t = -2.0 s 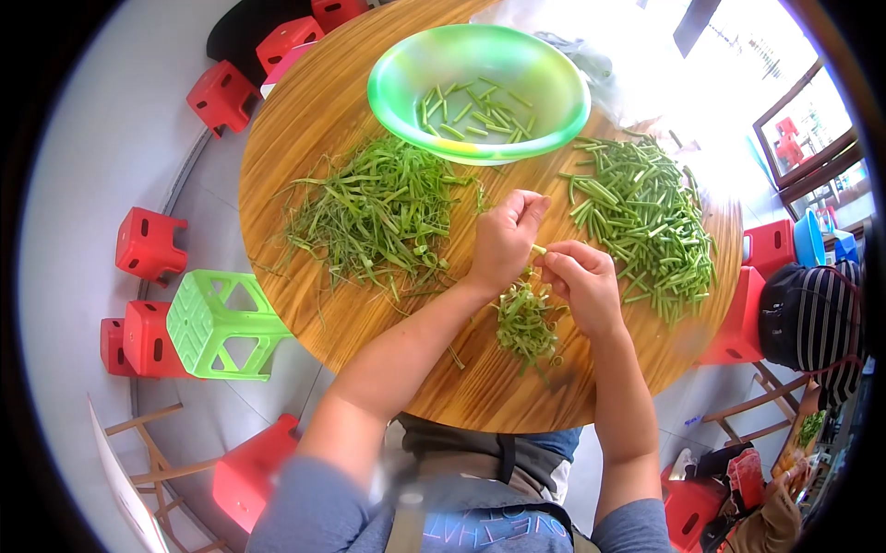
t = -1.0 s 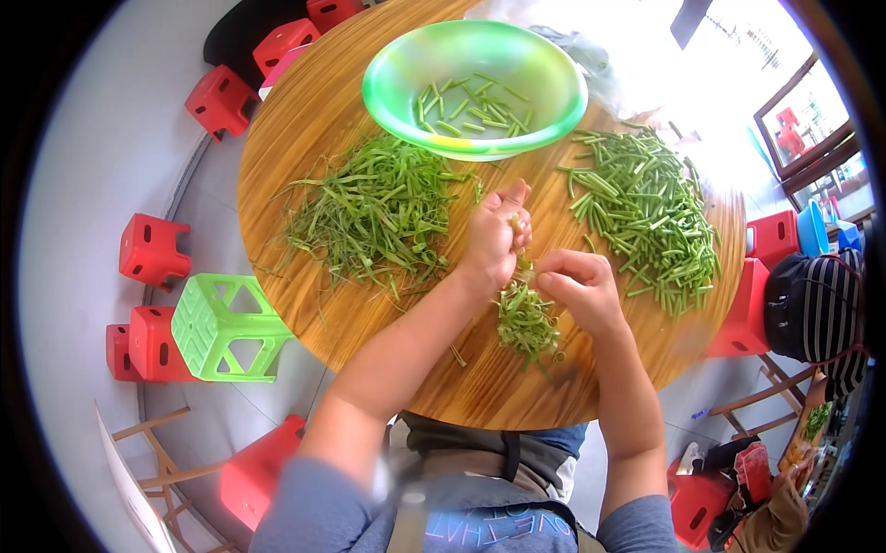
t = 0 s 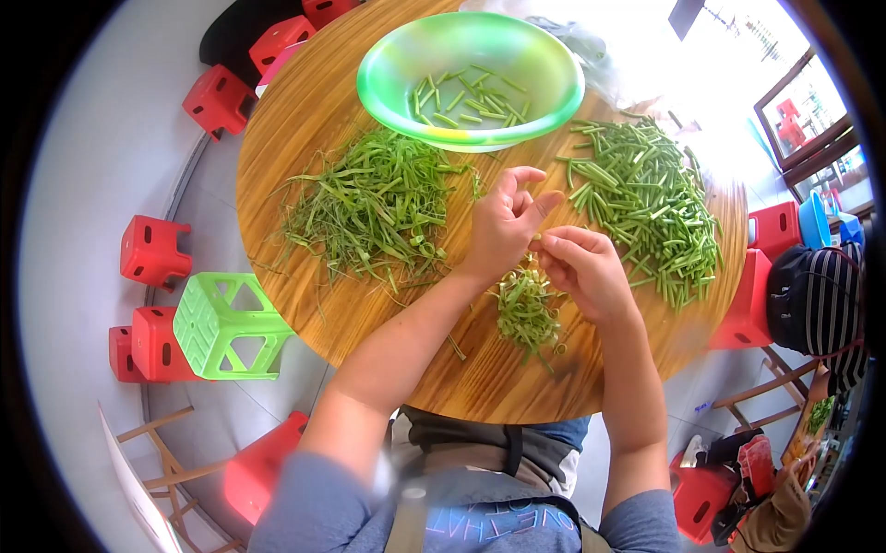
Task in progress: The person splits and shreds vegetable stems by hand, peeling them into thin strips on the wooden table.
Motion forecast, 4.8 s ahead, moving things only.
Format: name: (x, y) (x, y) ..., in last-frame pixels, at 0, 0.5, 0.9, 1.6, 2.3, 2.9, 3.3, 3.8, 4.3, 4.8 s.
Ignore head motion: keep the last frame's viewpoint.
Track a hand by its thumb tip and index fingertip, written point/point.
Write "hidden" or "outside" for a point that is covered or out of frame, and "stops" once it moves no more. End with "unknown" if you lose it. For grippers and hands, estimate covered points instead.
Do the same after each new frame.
short pale green vegetable stem: (534, 235) (544, 220) (541, 227) (507, 228) (517, 240) (500, 219) (528, 228) (581, 201) (574, 201) (568, 203)
left hand: (558, 196)/(541, 181) (542, 181)/(533, 179) (548, 188)/(542, 192) (498, 160)/(504, 175) (514, 169)/(516, 185) (502, 168)/(521, 184) (521, 176)/(533, 192) (535, 187)/(538, 182) (558, 203)/(553, 195) (556, 204)/(551, 197)
right hand: (550, 236)/(538, 243) (559, 231)/(554, 234) (544, 243)/(544, 236) (532, 249)/(528, 235) (529, 258)/(527, 246) (548, 244)/(547, 238) (542, 239)/(544, 214) (598, 206)/(583, 200) (592, 209)/(582, 197) (584, 212)/(576, 203)

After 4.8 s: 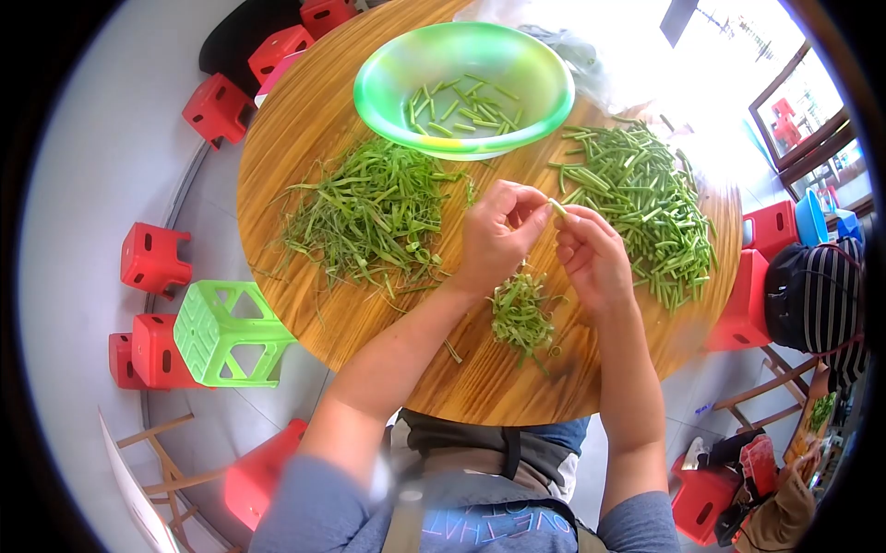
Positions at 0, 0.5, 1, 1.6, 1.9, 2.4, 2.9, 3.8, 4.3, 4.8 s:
short pale green vegetable stem: (558, 207) (555, 211) (553, 207) (599, 193) (590, 192) (546, 194) hidden hidden hidden hidden
left hand: (546, 208)/(541, 202) (541, 214)/(539, 206) (552, 228)/(548, 218) (572, 293)/(564, 290) (564, 261)/(555, 264) (540, 211)/(538, 196) (533, 203)/(532, 195) (468, 172)/(516, 182) (499, 183)/(523, 200) (503, 175)/(525, 198)
right hand: (575, 216)/(566, 207) (568, 224)/(563, 214) (569, 217)/(559, 209) (611, 202)/(597, 195) (607, 202)/(599, 198) (573, 202)/(570, 199) (523, 153)/(544, 129) (589, 320)/(594, 309) (626, 348)/(626, 340) (624, 342)/(628, 337)

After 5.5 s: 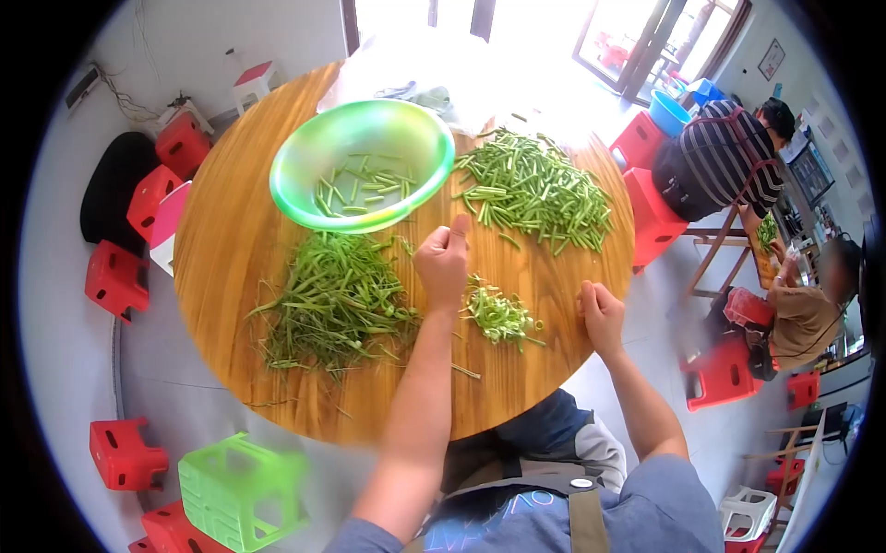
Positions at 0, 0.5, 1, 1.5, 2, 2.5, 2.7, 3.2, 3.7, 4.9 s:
short green vegetable stem: hidden hidden hidden (602, 209) (494, 212) (500, 209) (502, 207) (508, 204) (507, 208) (476, 231)
left hand: (463, 214)/(461, 257) (481, 224)/(474, 237) (513, 248)/(498, 252) (532, 244)/(523, 240) (476, 200)/(474, 204) (550, 186)/(560, 205) (606, 206)/(608, 219) (684, 252)/(655, 229) (651, 249)/(660, 232) (450, 201)/(439, 201)
right hand: (585, 285)/(582, 297) (608, 275)/(593, 288) (627, 245)/(618, 250) (603, 212)/(604, 203) (508, 204)/(508, 198) (521, 188)/(519, 188) (519, 190)/(518, 190) (519, 192)/(516, 194) (518, 194)/(515, 196) (491, 226)/(482, 230)

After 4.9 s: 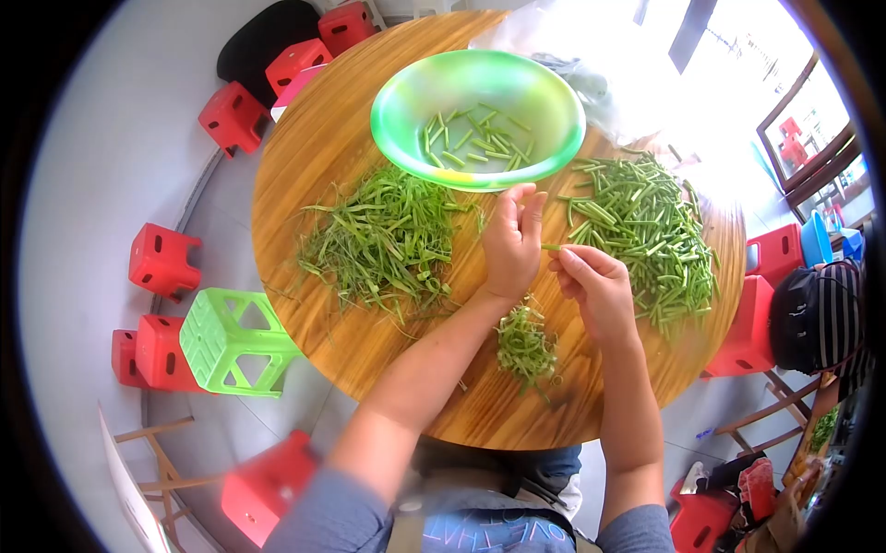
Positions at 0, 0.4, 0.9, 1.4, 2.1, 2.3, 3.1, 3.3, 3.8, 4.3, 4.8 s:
short green vegetable stem: (550, 247) (552, 251) (552, 252) (537, 249) (541, 241) (558, 240) (602, 241) (602, 242) (597, 240) stops
left hand: (539, 201)/(530, 194) (547, 205)/(535, 194) (546, 198)/(542, 205) (534, 194)/(543, 206) (540, 201)/(551, 216) (557, 208)/(566, 225) (591, 243)/(601, 256) (592, 248)/(599, 258) (589, 243)/(596, 255) (588, 245)/(593, 256) (583, 244)/(588, 255)
right hand: (568, 253)/(557, 251) (571, 251)/(560, 251) (566, 256)/(559, 255) (562, 270)/(557, 265) (556, 278)/(559, 279) (567, 254)/(565, 243) (625, 231)/(608, 233) (626, 231)/(609, 232) (620, 232)/(605, 226) (619, 232)/(604, 227) (608, 235)/(600, 229)

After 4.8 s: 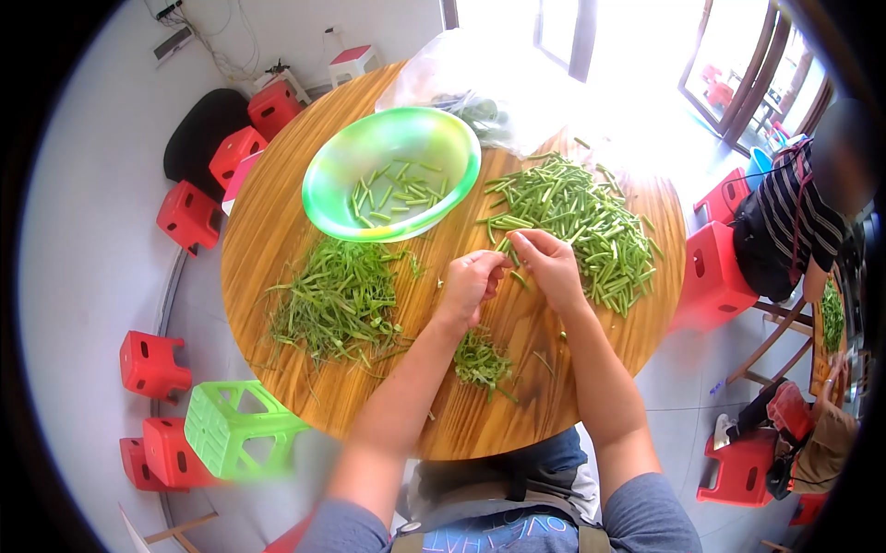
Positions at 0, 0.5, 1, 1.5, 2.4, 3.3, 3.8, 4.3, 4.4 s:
short green vegetable stem: (507, 249) (491, 243) (480, 237) (478, 238) (481, 253) (468, 273) (473, 281) (468, 272) (465, 272)
left hand: (499, 254)/(507, 262) (485, 242)/(492, 241) (478, 240)/(483, 238) (478, 239)/(483, 238) (448, 230)/(488, 240) (457, 224)/(466, 237) (477, 233)/(480, 242) (454, 229)/(474, 238) (450, 230)/(474, 240)
right hand: (516, 239)/(511, 236) (502, 255)/(500, 225) (489, 268)/(490, 228) (488, 270)/(490, 229) (493, 258)/(489, 250) (481, 272)/(471, 280) (485, 280)/(478, 286) (479, 282)/(471, 284) (478, 281)/(474, 283)

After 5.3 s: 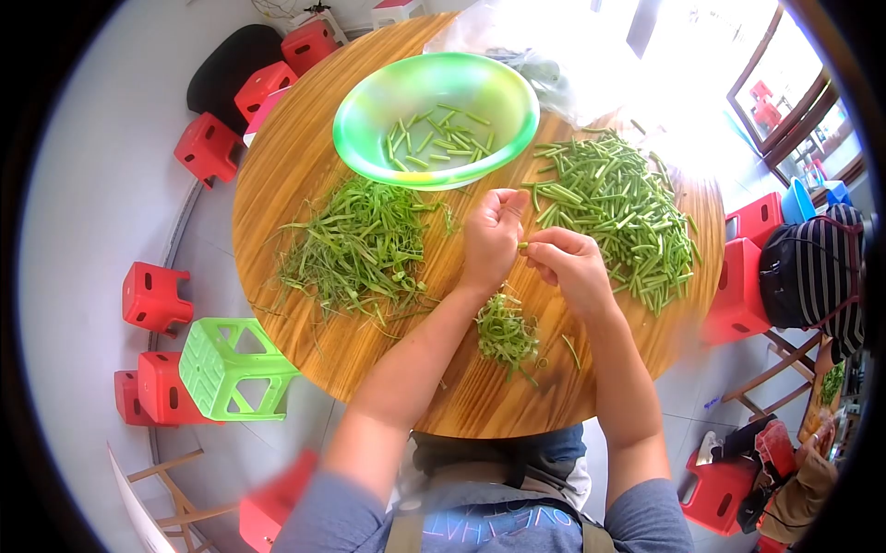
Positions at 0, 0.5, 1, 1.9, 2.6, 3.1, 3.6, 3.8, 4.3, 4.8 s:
short green vegetable stem: (522, 246) (550, 215) (516, 232) (516, 232) (510, 223) (509, 236) (519, 229) stops
left hand: (520, 193)/(522, 203) (537, 199)/(543, 208) (516, 186)/(510, 197) (504, 186)/(498, 196) (488, 179)/(521, 198) (483, 179)/(513, 197) (513, 186)/(522, 207) (511, 184)/(519, 205) (510, 192)/(518, 205) (499, 189)/(514, 201)
right hand: (533, 244)/(525, 245) (553, 230)/(551, 227) (531, 245)/(531, 240) (544, 224)/(536, 221) (527, 236)/(522, 234) (513, 247)/(510, 249) (532, 239)/(528, 231) (532, 240)/(527, 233) (534, 238)/(529, 232) (524, 242)/(524, 235)

